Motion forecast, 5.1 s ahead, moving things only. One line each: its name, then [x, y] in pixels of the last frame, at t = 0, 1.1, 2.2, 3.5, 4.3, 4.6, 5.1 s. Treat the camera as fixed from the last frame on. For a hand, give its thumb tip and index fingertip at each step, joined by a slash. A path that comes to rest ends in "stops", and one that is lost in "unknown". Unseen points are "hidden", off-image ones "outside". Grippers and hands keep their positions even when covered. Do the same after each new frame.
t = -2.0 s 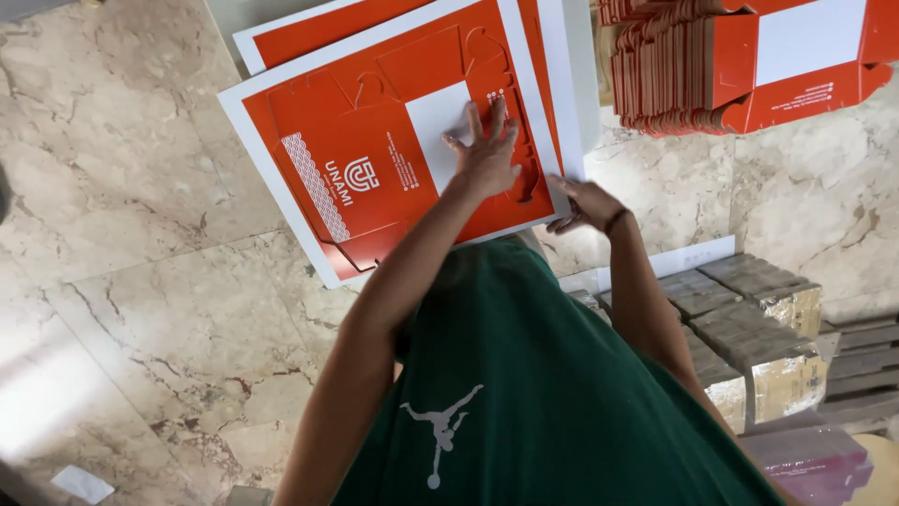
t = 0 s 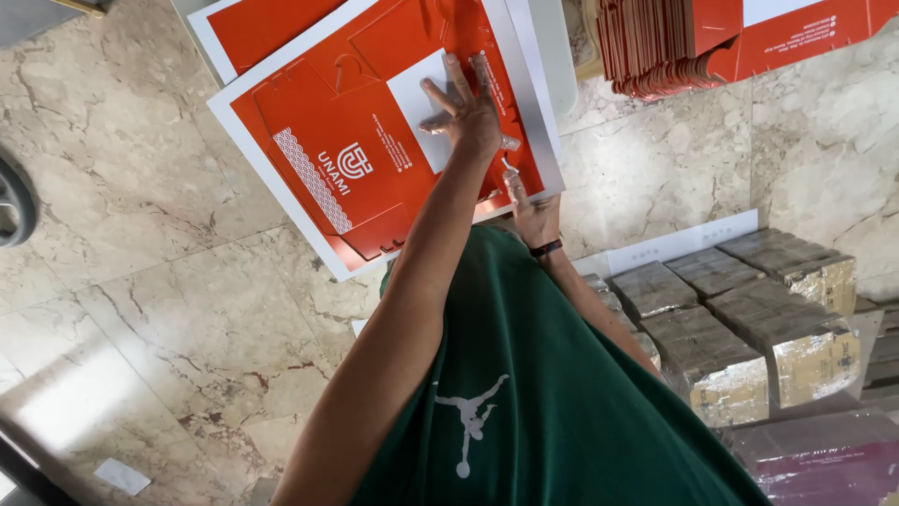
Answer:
red die-cut box blank: [391, 126] [390, 131] [385, 131] [391, 136] [396, 108] [403, 119] [413, 126]
red and white cardboard offcut frame: [391, 124] [390, 131] [381, 126] [388, 129] [384, 93] [387, 100] [339, 19]
left hand: [516, 152]/[478, 63] [421, 190]/[420, 120] [361, 180]/[325, 135] [295, 224]/[250, 213] [280, 188]/[237, 177] [282, 189]/[238, 176] [226, 136]/[171, 124]
right hand: [512, 177]/[514, 169] [441, 202]/[455, 212] [500, 209]/[493, 216] [503, 87]/[532, 64] [510, 58]/[535, 28] [516, 69]/[541, 40] outside

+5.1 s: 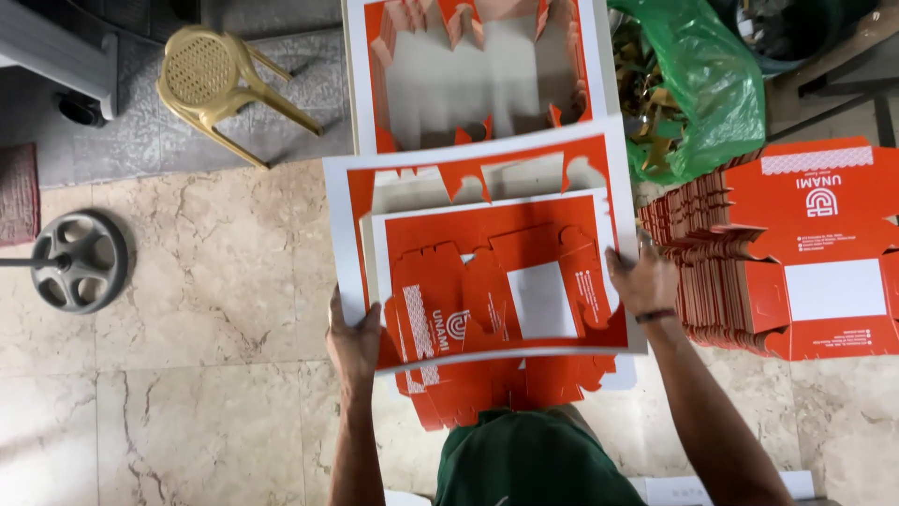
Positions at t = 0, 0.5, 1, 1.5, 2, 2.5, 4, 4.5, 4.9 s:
red die-cut box blank: [499, 318] [499, 318] [499, 318] [499, 318] [499, 318] [484, 316] [471, 360] [481, 364] [609, 338]
red and white cardboard offcut frame: [485, 246] [465, 59] [468, 61] [472, 69] [456, 74] stops
left hand: [376, 305]/[338, 286] [366, 110]/[331, 87] [403, 118]/[356, 78] [411, 178]/[408, 167] [428, 269]/[392, 235] [416, 350]/[382, 335] [388, 362]/[369, 342] [388, 393]/[382, 358] [512, 299]/[517, 270]
right hand: [607, 252]/[631, 238] [589, 53]/[616, 33] [555, 65]/[588, 33] [547, 157]/[547, 141] [559, 227]/[569, 199] [571, 334]/[591, 316] [569, 355]/[582, 334] [588, 372]/[586, 355] [703, 403]/[703, 397]

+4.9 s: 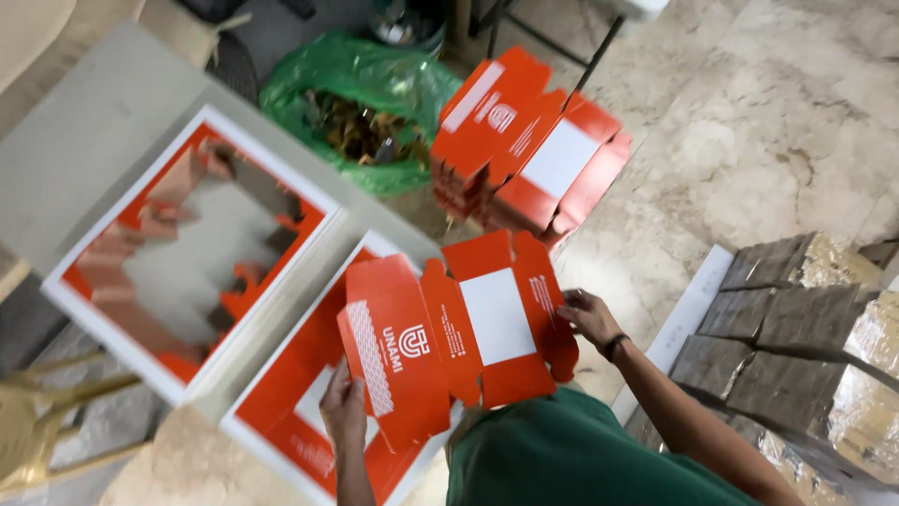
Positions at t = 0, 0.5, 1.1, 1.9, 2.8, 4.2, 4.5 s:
red die-cut box blank: [457, 330] [533, 148] [528, 149] [532, 139] stops
red printed sheet with white border: [344, 387] [344, 387] [344, 387] [344, 387] [344, 387] [360, 372] [363, 374]
left hand: [359, 379]/[348, 352] [447, 111]/[450, 89] [456, 152]/[433, 142] [545, 180]/[503, 205] [416, 294]/[391, 281] [363, 485]/[329, 492] [378, 496]/[343, 501]
right hand: [559, 306]/[558, 301] [611, 203]/[615, 207] [595, 189]/[606, 190] [585, 119]/[601, 111] [516, 163]/[523, 179] [496, 318]/[505, 307] [484, 323]/[501, 312]

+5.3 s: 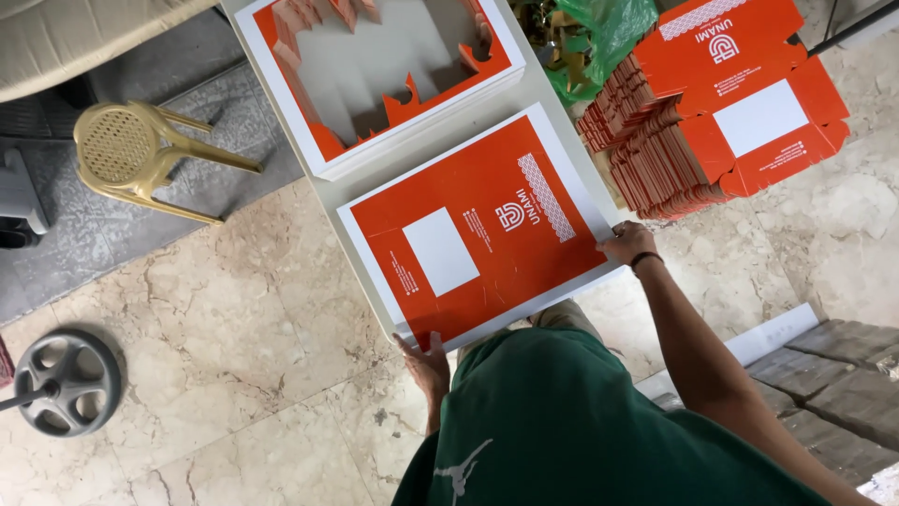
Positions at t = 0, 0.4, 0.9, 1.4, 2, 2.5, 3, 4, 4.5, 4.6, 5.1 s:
red printed sheet with white border: [478, 232] [483, 227] [493, 241] [514, 263] [503, 265] [501, 266] [503, 262] [495, 256] [504, 251] [509, 248] [518, 248]
left hand: [437, 332]/[394, 333] [422, 341]/[397, 323] [423, 347]/[402, 328] [499, 331]/[456, 316] [580, 259]/[540, 215] [542, 210]/[519, 169] [552, 253]/[555, 195] [508, 317]/[547, 280] [510, 321]/[562, 277] [518, 311]/[568, 273] [544, 300]/[575, 255]
right hand: [594, 243]/[611, 237] [598, 228]/[603, 229] [605, 257]/[603, 256] [619, 275]/[619, 280] [613, 287]/[626, 305] [584, 183]/[592, 196] [547, 170]/[575, 173] [600, 321]/[588, 322] [551, 311]/[551, 334] [552, 311]/[556, 332] [568, 297]/[558, 303]

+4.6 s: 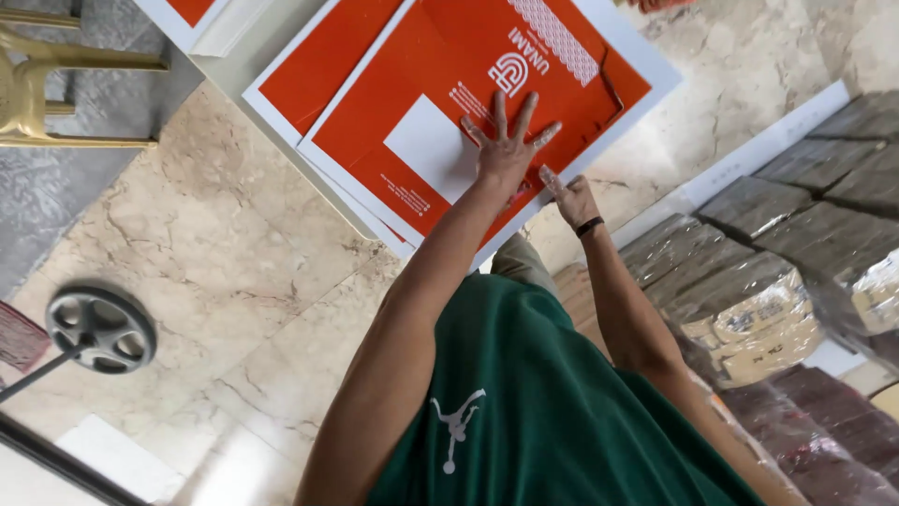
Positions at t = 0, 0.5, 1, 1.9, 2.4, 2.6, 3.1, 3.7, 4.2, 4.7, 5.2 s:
red printed sheet with white border: [478, 110] [483, 110] [487, 109] [485, 116] [485, 112] [486, 109] [490, 113] [498, 106] [452, 176] [454, 173] [439, 146]
left hand: [502, 187]/[556, 126] [531, 167]/[562, 100] [505, 148]/[547, 103] [455, 236]/[468, 173] [476, 227]/[473, 157] [461, 218]/[473, 155] [447, 214]/[454, 138] [396, 133]/[361, 100] [414, 276]/[400, 269] [568, 258]/[543, 231] [554, 198]/[540, 173]
right hand: [543, 176]/[551, 199] [559, 159]/[548, 166] [558, 161]/[555, 181] [501, 214]/[499, 228] [490, 225]/[500, 229] [494, 227]/[492, 221] [487, 257]/[478, 245] [507, 208]/[512, 215] [549, 208]/[555, 191] [623, 164]/[601, 166] [574, 118]/[573, 115]

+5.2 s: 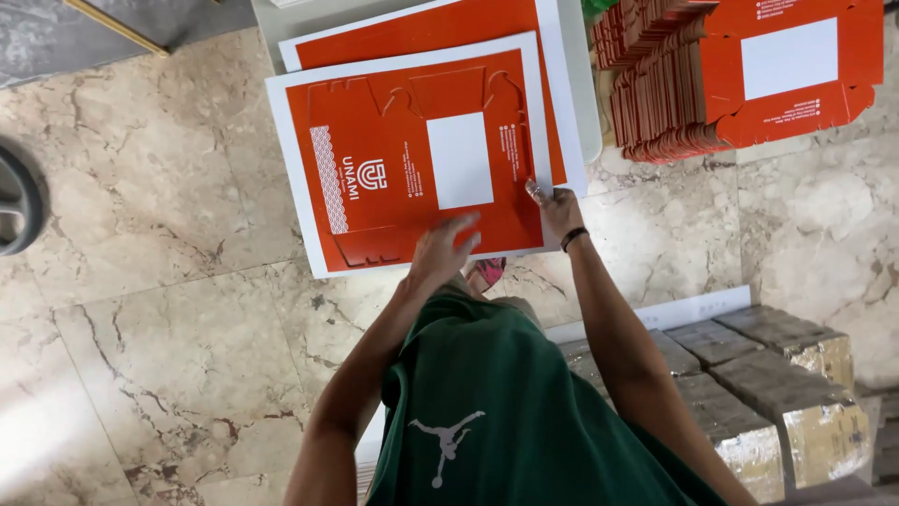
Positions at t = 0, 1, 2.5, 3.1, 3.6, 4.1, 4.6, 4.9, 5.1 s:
red printed sheet with white border: [414, 166] [406, 158] [428, 165] [415, 176] [427, 170] [432, 171] [431, 168] [435, 167] [439, 165]
left hand: [485, 245]/[483, 220] [493, 200]/[503, 168] [478, 194]/[484, 152] [344, 292]/[328, 273] [337, 269]/[318, 286] [452, 237]/[443, 161] [447, 233]/[446, 157] [430, 211]/[450, 159] [433, 215]/[451, 159]
right hand: [530, 197]/[531, 195] [550, 222]/[523, 237] [531, 210]/[538, 203] [520, 220]/[521, 224] [534, 230]/[515, 238] [458, 230]/[453, 240] [461, 230]/[461, 232] stops

